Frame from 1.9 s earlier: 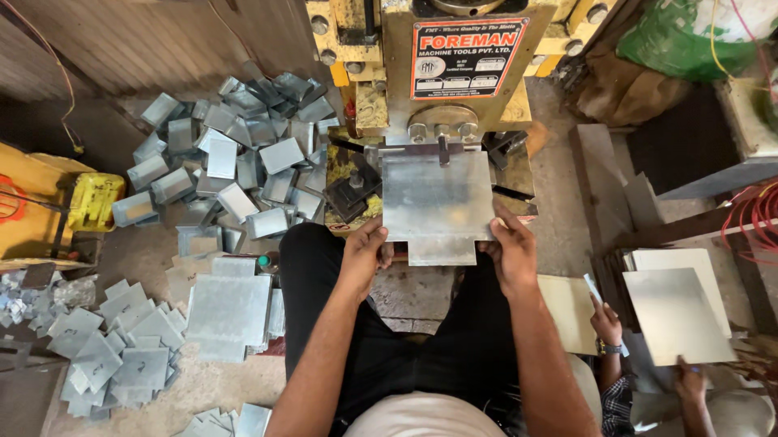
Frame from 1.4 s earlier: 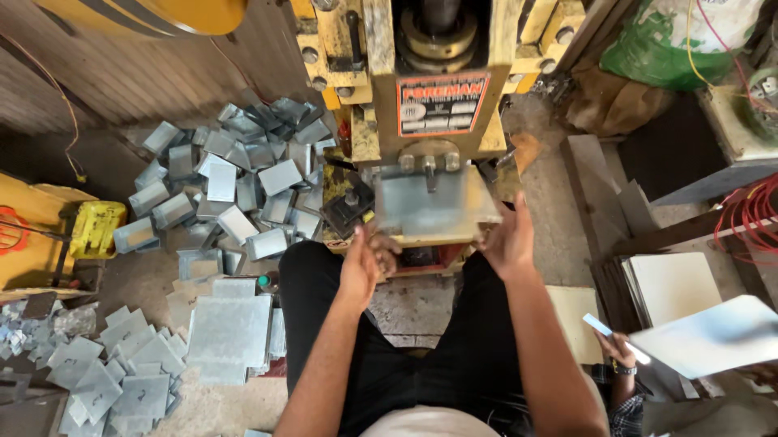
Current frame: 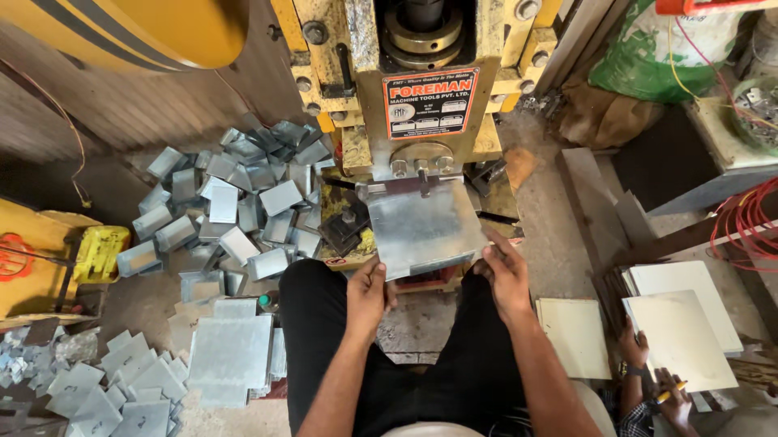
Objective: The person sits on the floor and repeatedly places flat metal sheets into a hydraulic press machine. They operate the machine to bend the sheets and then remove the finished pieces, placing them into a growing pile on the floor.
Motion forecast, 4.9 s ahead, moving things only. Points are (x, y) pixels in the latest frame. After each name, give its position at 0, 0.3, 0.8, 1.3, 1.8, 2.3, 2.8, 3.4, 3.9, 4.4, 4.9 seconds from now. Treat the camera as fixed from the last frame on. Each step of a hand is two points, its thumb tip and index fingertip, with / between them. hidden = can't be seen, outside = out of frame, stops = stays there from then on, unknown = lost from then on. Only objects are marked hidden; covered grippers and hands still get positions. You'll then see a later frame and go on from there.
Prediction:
notched galvanized metal sheet: (425, 226) (422, 222) (422, 223) (424, 215) (417, 220) (420, 218) (422, 223) (426, 233) (423, 231) (424, 208) (423, 205)
left hand: (382, 265)/(391, 255) (377, 261)/(380, 241) (373, 261)/(380, 243) (365, 246)/(394, 249) (381, 255)/(387, 245) (386, 256)/(390, 239) (400, 280)/(401, 273) (423, 260)/(425, 286) (365, 254)/(389, 239) (391, 242)/(379, 218) (387, 239)/(368, 221)
right hand: (484, 251)/(484, 230) (476, 256)/(479, 231) (485, 245)/(475, 232) (482, 207)/(470, 214) (429, 261)/(426, 256) (432, 255)/(433, 252) (433, 257)/(435, 253) (484, 247)/(450, 247) (496, 248)/(474, 222) (454, 232)/(471, 203) (454, 232)/(474, 208)

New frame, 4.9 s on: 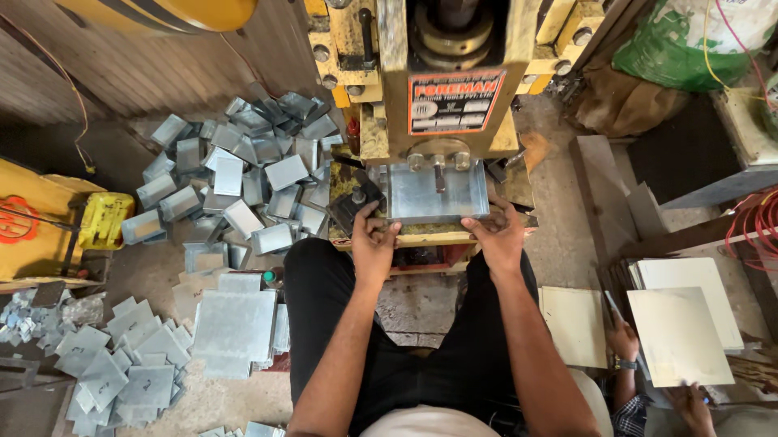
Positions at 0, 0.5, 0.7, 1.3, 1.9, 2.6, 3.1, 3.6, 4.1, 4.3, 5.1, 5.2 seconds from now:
notched galvanized metal sheet: (438, 192) (432, 197) (431, 234) (350, 245) (205, 221) stops
notched galvanized metal sheet: (233, 324) (233, 324) (233, 324) (233, 324) (233, 324) (227, 328) (226, 336) (211, 318) (257, 258) (326, 251) (431, 240) (437, 233)
left hand: (397, 225)/(378, 205) (387, 255)/(375, 212) (387, 271)/(377, 245) (335, 279)/(340, 285) (233, 287)/(210, 288) (260, 378)/(204, 370) (263, 373)/(201, 375) (217, 341)/(223, 341) (271, 317)/(258, 292) (333, 320)/(324, 291) (384, 284)/(389, 278) (387, 278)/(392, 276)
right hand: (466, 221)/(487, 197) (472, 230)/(480, 207) (482, 237)/(481, 237) (424, 301)/(413, 269) (412, 292)/(404, 282) (411, 294)/(403, 284) (414, 293)/(406, 283) (409, 297)/(400, 289) (415, 304)/(406, 294) (428, 312)/(418, 277) (489, 283)/(485, 260) (493, 277)/(488, 254)

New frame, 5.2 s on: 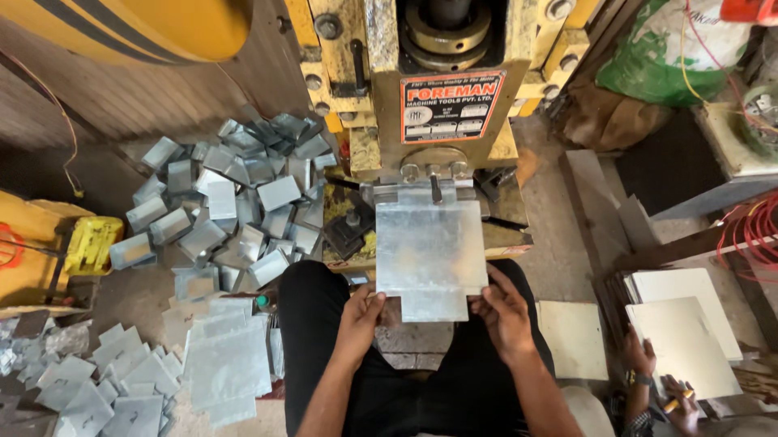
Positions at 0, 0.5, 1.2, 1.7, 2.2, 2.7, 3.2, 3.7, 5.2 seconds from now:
notched galvanized metal sheet: (430, 249) (435, 233) (436, 234) (445, 226) (438, 241) (431, 237) (430, 231) (430, 218) (430, 208)
left hand: (382, 295)/(387, 293) (388, 271)/(397, 269) (366, 263)/(393, 275) (391, 277)/(405, 248) (409, 267)/(402, 245) (384, 269)/(394, 270) (366, 257)/(390, 263) (366, 254)/(398, 257) (427, 241)/(428, 260)
right hand: (487, 291)/(481, 268) (496, 269)/(493, 248) (522, 254)/(494, 242) (492, 232)/(483, 226) (507, 287)/(504, 271) (483, 266)/(485, 242) (500, 242)/(477, 237) (484, 215)/(475, 216) (459, 258)/(449, 255)

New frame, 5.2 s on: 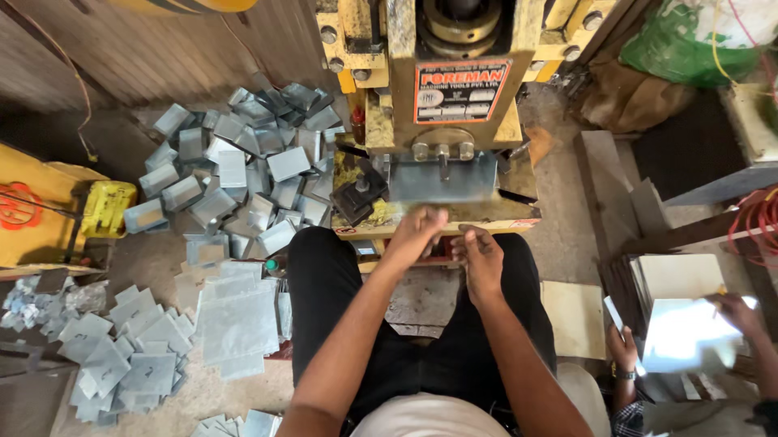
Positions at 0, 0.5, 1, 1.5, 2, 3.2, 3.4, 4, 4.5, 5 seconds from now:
notched galvanized metal sheet: (442, 180) (477, 232) (434, 189) (442, 181) (447, 183) (206, 134) (252, 144) stops
notched galvanized metal sheet: (239, 325) (239, 325) (239, 325) (239, 325) (239, 325) (239, 325) (239, 325) (201, 341) (109, 306) (376, 238)
left hand: (438, 213)/(438, 233) (416, 217)/(422, 224) (406, 227)/(381, 196) (411, 218)/(391, 187) (418, 220)/(394, 184) (237, 224)/(235, 207) (237, 249)/(223, 243) (223, 357)/(225, 356) (178, 314)/(180, 312) (349, 266)/(352, 259)
right hand: (470, 233)/(459, 229) (540, 213)/(502, 218) (449, 229)/(484, 197) (461, 212)/(491, 182) (464, 207)/(481, 180) (402, 293)/(392, 280) (407, 288)/(397, 279) (406, 280)/(395, 274) (405, 289)/(395, 283) (409, 303)/(418, 264)

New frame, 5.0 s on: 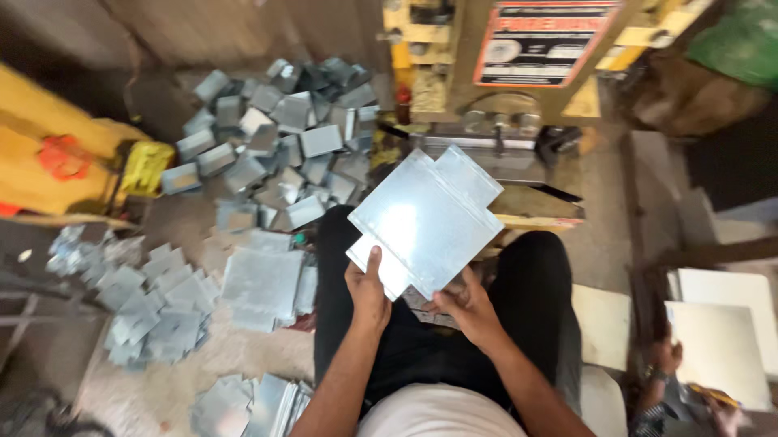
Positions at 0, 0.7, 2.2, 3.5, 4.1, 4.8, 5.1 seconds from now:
notched galvanized metal sheet: (425, 222) (479, 214) (486, 191) (485, 199) (484, 188) (482, 197) (478, 193)
left hand: (380, 250)/(382, 243) (428, 243)/(429, 250) (406, 209)/(437, 209) (428, 224)/(440, 222) (419, 215)/(451, 215) (444, 230)/(446, 214) (458, 270)/(466, 271)
right hand: (437, 294)/(449, 256) (534, 243)/(532, 217) (544, 189)/(535, 187) (549, 227)/(539, 213) (546, 191)/(536, 192) (490, 239)/(484, 242) (486, 234)/(485, 237)

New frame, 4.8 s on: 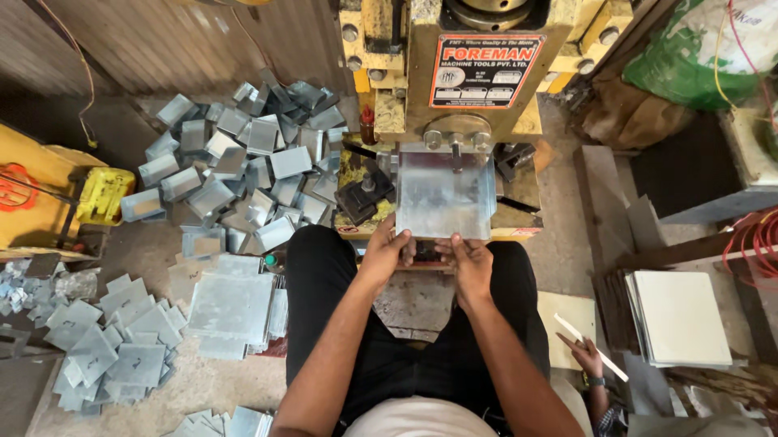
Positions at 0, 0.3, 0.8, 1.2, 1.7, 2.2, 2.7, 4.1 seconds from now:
notched galvanized metal sheet: (444, 194) (440, 190) (439, 181) (443, 246) (446, 173) (444, 175) (449, 173) (212, 96)
left hand: (408, 228)/(410, 213) (424, 266)/(433, 267) (444, 203)/(446, 224) (390, 211)/(404, 222) (412, 214)/(397, 187) (406, 206)/(392, 180) (420, 209)/(389, 172) (218, 219)/(208, 212)
right hand: (454, 234)/(448, 238) (450, 230)/(450, 233) (497, 231)/(465, 233) (497, 214)/(479, 202) (460, 210)/(491, 179) (464, 209)/(491, 184) (465, 205)/(504, 173) (420, 275)/(411, 269)

